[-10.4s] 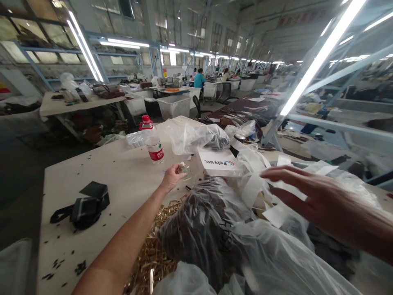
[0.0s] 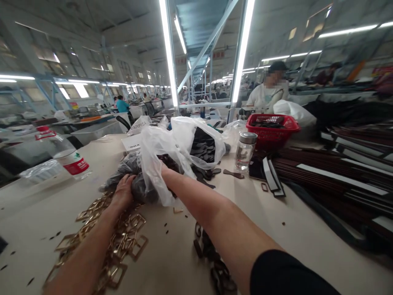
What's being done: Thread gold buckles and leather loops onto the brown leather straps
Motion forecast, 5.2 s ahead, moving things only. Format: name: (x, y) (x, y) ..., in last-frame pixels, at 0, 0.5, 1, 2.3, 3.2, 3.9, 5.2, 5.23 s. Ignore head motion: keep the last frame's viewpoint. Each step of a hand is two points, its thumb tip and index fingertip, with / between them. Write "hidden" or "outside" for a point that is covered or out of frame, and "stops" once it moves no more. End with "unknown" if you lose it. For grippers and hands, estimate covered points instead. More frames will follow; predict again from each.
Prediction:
white plastic bag of leather loops: hidden (152, 168) (166, 189) stops
pile of brown leather loops: hidden (162, 176) (192, 225) (229, 248) (232, 238) (221, 237) (236, 273) (238, 272)
white paper slip: hidden hidden (201, 226) (201, 226) (209, 257) (177, 190) (178, 194) (178, 194)

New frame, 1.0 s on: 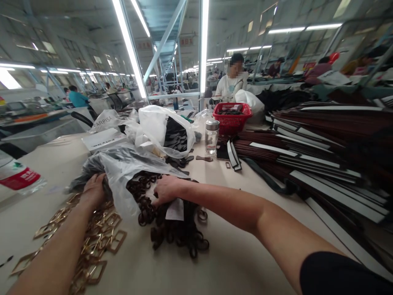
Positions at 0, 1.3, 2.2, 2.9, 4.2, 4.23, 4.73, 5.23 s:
pile of brown leather loops: (169, 209) (199, 217) (203, 210) (194, 212) (205, 234) (207, 233) (222, 234) (222, 236)
white paper slip: (175, 210) (175, 210) (187, 231) (153, 183) stops
bunch of brown leather straps: (282, 156) (282, 156) (282, 156) (282, 156) (282, 156) (282, 156) (281, 155) (269, 171)
right hand: (152, 206)/(158, 196) (233, 228)/(226, 204) (237, 233)/(226, 214) (237, 230)/(226, 214) (239, 214)/(233, 199) (239, 217)/(232, 201) (294, 160)/(286, 156) (267, 176)/(272, 175)

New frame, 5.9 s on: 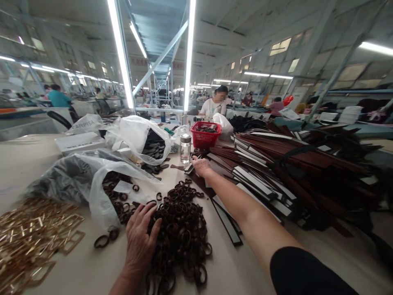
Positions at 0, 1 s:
bunch of brown leather straps: (221, 184) (241, 212)
right hand: (192, 167)/(192, 163) (248, 206)/(235, 200)

